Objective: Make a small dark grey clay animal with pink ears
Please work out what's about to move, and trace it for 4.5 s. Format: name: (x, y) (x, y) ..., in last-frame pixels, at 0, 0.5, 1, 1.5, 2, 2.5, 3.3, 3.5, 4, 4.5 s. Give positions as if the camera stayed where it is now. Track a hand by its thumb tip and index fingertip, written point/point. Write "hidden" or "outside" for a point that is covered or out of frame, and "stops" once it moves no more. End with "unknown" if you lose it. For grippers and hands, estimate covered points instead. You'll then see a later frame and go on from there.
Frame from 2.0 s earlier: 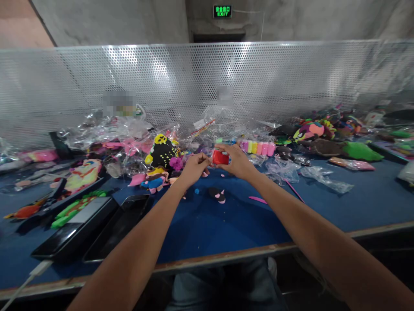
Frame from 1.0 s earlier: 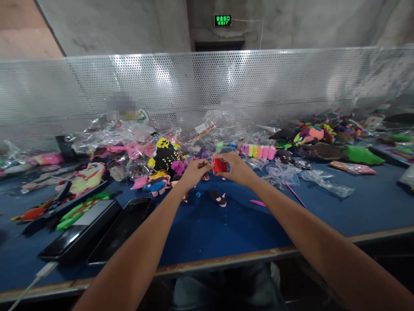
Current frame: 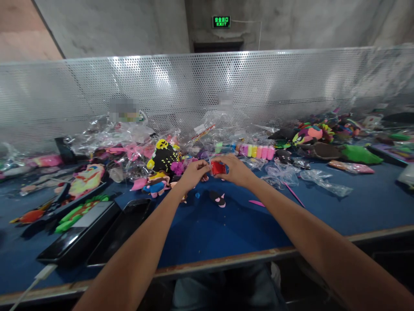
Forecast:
red clay in clear plastic wrapper: (219, 168) (212, 163) (209, 164) (209, 164) (209, 164) (210, 166) (213, 167) (213, 167) (213, 169) (217, 169)
left hand: (215, 166)/(208, 171) (216, 169)/(211, 157) (213, 169)/(212, 160) (212, 169)/(212, 160) (211, 170)/(212, 161) (213, 170)/(215, 164) (223, 167)/(214, 176) (220, 163)/(213, 174) (218, 161)/(212, 175) (214, 169)/(204, 178)
right hand: (215, 177)/(211, 163) (215, 171)/(212, 162) (215, 166)/(216, 168) (215, 165)/(216, 169) (215, 165)/(217, 170) (216, 168)/(217, 171) (218, 175)/(218, 177) (217, 172)/(221, 176) (211, 170)/(221, 177) (218, 164)/(232, 169)

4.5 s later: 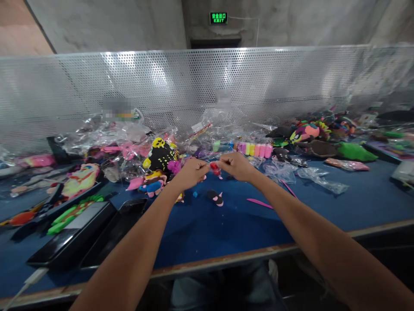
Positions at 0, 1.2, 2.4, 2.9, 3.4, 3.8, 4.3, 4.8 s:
red clay in clear plastic wrapper: (215, 168) (221, 176) (223, 182) (219, 166) (214, 149) (208, 164) (202, 167) (206, 181)
left hand: (212, 168)/(202, 176) (219, 156)/(212, 168) (227, 168)/(211, 177) (214, 146)/(208, 162) (199, 145)/(201, 154) (207, 153)/(212, 153) (199, 153)/(198, 151) (205, 167)/(208, 167)
right hand: (216, 162)/(230, 167) (214, 155)/(214, 166) (213, 168)/(228, 172) (219, 148)/(227, 157) (232, 139)/(231, 153) (220, 150)/(223, 160) (226, 146)/(233, 164) (222, 145)/(225, 162)

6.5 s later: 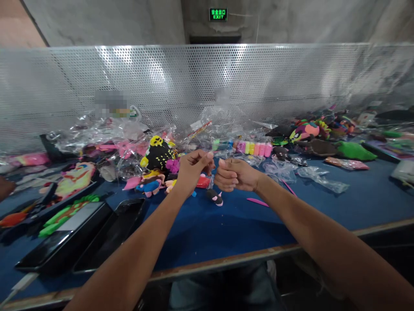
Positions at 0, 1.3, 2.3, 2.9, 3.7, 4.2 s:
left hand: (213, 153)/(211, 162) (220, 158)/(219, 163) (214, 156)/(216, 159) (216, 158)/(217, 163) (234, 231)/(233, 226) (241, 245)/(237, 245)
right hand: (217, 159)/(235, 177) (213, 158)/(227, 171) (216, 155)/(227, 170) (216, 154)/(228, 171) (239, 223)/(266, 270) (237, 243)/(267, 288)

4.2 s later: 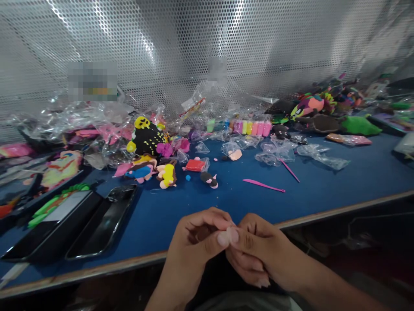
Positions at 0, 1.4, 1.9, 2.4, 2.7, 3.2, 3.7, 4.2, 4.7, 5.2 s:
red clay in clear plastic wrapper: (195, 165) (195, 165) (195, 165) (193, 161) (198, 155) (192, 141) (197, 146) (199, 149) (198, 147) (201, 156)
left hand: (231, 231)/(227, 231) (200, 223)/(204, 236) (192, 164)/(200, 153) (194, 170)/(196, 155) (194, 166)/(194, 155) (201, 143)/(201, 146) (204, 152)/(206, 145) (207, 153)/(206, 150) (204, 147)/(205, 150) (205, 157)/(202, 162)
right hand: (226, 230)/(258, 270) (231, 226)/(259, 275) (205, 132)/(210, 143) (200, 155)/(194, 150) (204, 146)/(197, 144) (204, 143)/(201, 147) (201, 148)/(199, 139) (203, 145)/(202, 147) (209, 125)/(212, 131) (205, 132)/(209, 134)

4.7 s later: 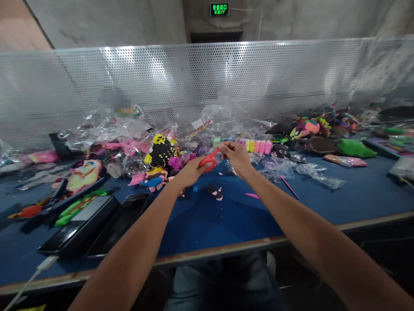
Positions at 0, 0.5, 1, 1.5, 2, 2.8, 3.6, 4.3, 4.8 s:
red clay in clear plastic wrapper: (208, 162) (209, 169) (206, 176) stops
tiny piece of red clay: (218, 149) (219, 150) (213, 160) (210, 158) hidden hidden (209, 158) hidden hidden
left hand: (212, 162)/(212, 164) (212, 171)/(209, 175) (214, 164)/(214, 161) (207, 157)/(209, 156) (205, 155)/(198, 170) (211, 156)/(207, 161) (210, 158)/(208, 163) (207, 153)/(205, 160) (211, 161)/(206, 159)
right hand: (218, 144)/(219, 149) (214, 150)/(218, 151) (209, 162)/(213, 170) (208, 156)/(213, 168) (212, 155)/(217, 165) (213, 158)/(211, 155) (208, 159)/(209, 162) (216, 150)/(221, 151) (215, 152)/(220, 150)

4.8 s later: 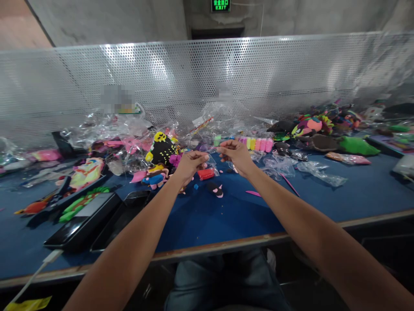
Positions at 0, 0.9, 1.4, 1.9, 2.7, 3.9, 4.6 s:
dark grey clay animal with pink ears: (216, 190) (216, 190) (216, 190) (216, 190) (216, 190) (193, 195) (195, 215)
left hand: (212, 158)/(207, 156) (208, 154)/(206, 151) (208, 151)/(206, 157) (222, 159)/(219, 165) (219, 169)/(220, 168) (193, 188)/(201, 191) (196, 191)/(202, 205)
right hand: (216, 149)/(221, 147) (211, 153)/(213, 154) (218, 161)/(228, 169) (223, 167)/(223, 161) (228, 162)/(230, 165) (236, 196)/(237, 211) (203, 220)/(191, 221)

